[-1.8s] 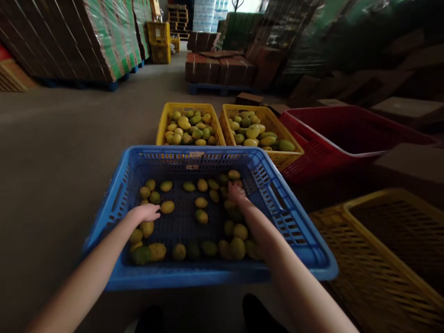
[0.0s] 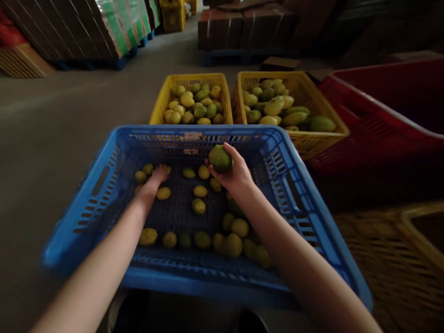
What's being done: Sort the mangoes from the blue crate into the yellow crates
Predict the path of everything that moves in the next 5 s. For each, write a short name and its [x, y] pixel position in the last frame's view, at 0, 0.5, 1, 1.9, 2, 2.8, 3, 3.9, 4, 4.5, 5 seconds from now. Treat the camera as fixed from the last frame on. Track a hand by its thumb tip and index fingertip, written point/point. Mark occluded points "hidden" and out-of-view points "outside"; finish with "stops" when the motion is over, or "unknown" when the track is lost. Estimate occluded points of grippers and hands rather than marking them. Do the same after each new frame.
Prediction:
round green mango: [220, 158] [211, 156] [191, 162] [197, 167] [196, 167] [194, 168] [194, 166] [193, 173] [193, 172] [194, 170] [196, 167]
light green mango: [167, 170] [175, 166] [168, 162] [161, 168] [160, 172] [166, 163] [172, 165] [174, 168] [173, 170] stops
left hand: [169, 177]/[167, 169] [178, 165]/[176, 165] [155, 152]/[169, 155] [149, 154]/[158, 153] [149, 154]/[155, 156] [152, 158]/[164, 152] [158, 158]/[173, 158] [167, 162]/[172, 160] [169, 164]/[174, 159] unknown
right hand: [222, 144]/[219, 150] [213, 144]/[212, 146] [194, 145]/[189, 154] [209, 150]/[193, 156] [208, 150]/[193, 156] [203, 157]/[193, 157] [202, 158]/[188, 163] [198, 157]/[185, 174] unknown

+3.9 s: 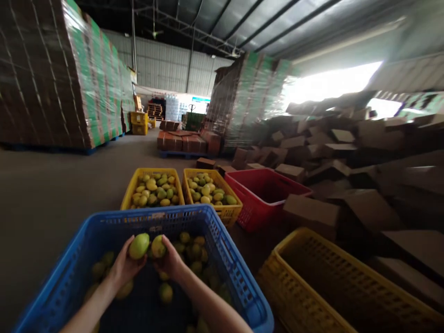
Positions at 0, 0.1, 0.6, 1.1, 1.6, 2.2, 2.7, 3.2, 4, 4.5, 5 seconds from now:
round green mango: [158, 247] [158, 246] [159, 244] [160, 241] [160, 237] [160, 236] [153, 238] [162, 243] [156, 239] [158, 243] [159, 248]
light green mango: [139, 246] [137, 248] [136, 249] [134, 249] [136, 234] [139, 235] [132, 241] [127, 248] [132, 243] [126, 244] [131, 249]

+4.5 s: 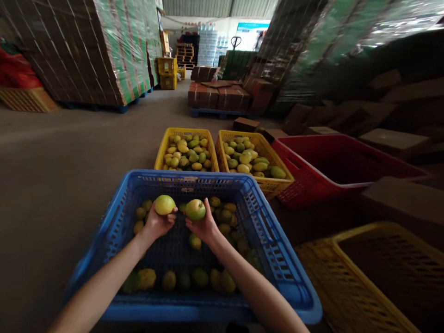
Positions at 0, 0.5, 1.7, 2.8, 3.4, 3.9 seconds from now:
round green mango: [195, 210] [196, 213] [195, 213] [199, 218] [202, 216] [198, 212]
light green mango: [164, 204] [168, 209] [170, 213] [167, 215] [172, 216] [172, 211]
right hand: [203, 197]/[189, 206] [202, 199]/[189, 207] [196, 207]/[195, 201] [204, 200]/[194, 206] stops

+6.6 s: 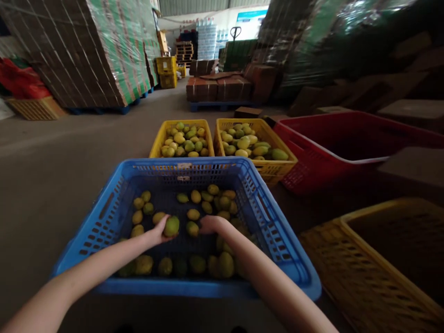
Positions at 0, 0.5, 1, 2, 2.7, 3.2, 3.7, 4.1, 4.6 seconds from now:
round green mango: [171, 226] [233, 124] hidden hidden hidden hidden hidden hidden hidden
smooth green-yellow mango: [193, 228] [193, 228] [193, 228] [193, 228] [189, 212] [192, 198] [190, 203] [184, 211] [180, 212]
bumpy yellow mango: [137, 232] [137, 232] [137, 232] [137, 232] [140, 234] [161, 219] [150, 196] [152, 199] [163, 211]
left hand: [168, 213]/[172, 213] [218, 115]/[217, 121] unknown
right hand: [199, 238]/[203, 235] [205, 232]/[207, 234] [201, 231]/[205, 230] [194, 237]/[186, 216] [182, 221]/[184, 206] [185, 208]/[192, 192] [187, 196]/[186, 199] [178, 215]/[180, 205] [166, 223]/[174, 203]

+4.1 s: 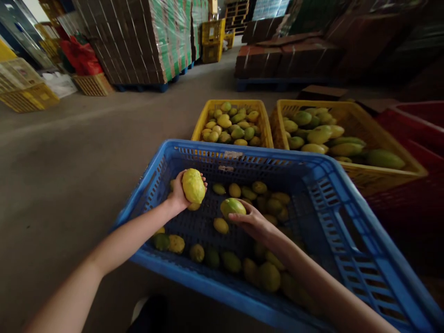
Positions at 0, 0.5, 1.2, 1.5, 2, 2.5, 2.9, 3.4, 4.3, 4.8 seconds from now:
smooth green-yellow mango: [233, 209] [232, 212] [234, 219] [235, 219] [235, 221] [234, 213] [229, 216] [226, 218] [226, 214] [234, 215]
bumpy yellow mango: [194, 187] [208, 203] [212, 211] [212, 212] [214, 215] [211, 206] [204, 203] [207, 204] [206, 197] [208, 201]
left hand: [187, 171]/[199, 173] [208, 190]/[217, 196] [211, 204]/[220, 203] [211, 204]/[219, 203] [213, 209]/[220, 204] [214, 192]/[219, 196] [204, 192]/[213, 199] [205, 195]/[215, 201] [203, 184]/[213, 187] [205, 190]/[217, 193]
right hand: [228, 214]/[228, 202] [218, 223]/[226, 200] [219, 224]/[227, 207] [219, 223]/[227, 207] [219, 225]/[226, 207] [220, 215]/[227, 202] [230, 206]/[228, 209] [228, 208]/[220, 216] [232, 204]/[223, 206] [238, 204]/[232, 204]

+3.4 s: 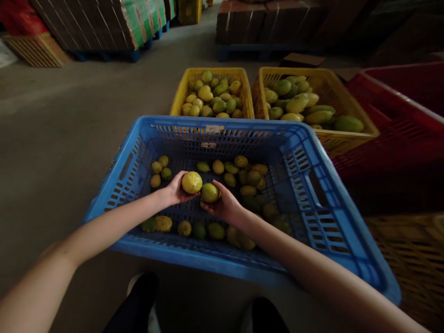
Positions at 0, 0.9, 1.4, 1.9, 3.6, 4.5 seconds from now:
smooth green-yellow mango: [210, 192] [210, 188] [217, 189] [221, 192] [197, 174] [188, 183]
bumpy yellow mango: [192, 182] [190, 175] [193, 179] [192, 183] [187, 202] [209, 191]
left hand: [188, 173]/[198, 178] [185, 162]/[196, 164] [187, 168]/[200, 169] [186, 171]/[196, 171] [188, 163]/[203, 166] [187, 161]/[203, 169]
right hand: [211, 182]/[204, 191] [215, 178]/[206, 181] [220, 177]/[215, 178] [227, 177]/[222, 180] [191, 207]/[182, 188] [196, 202]/[207, 178]

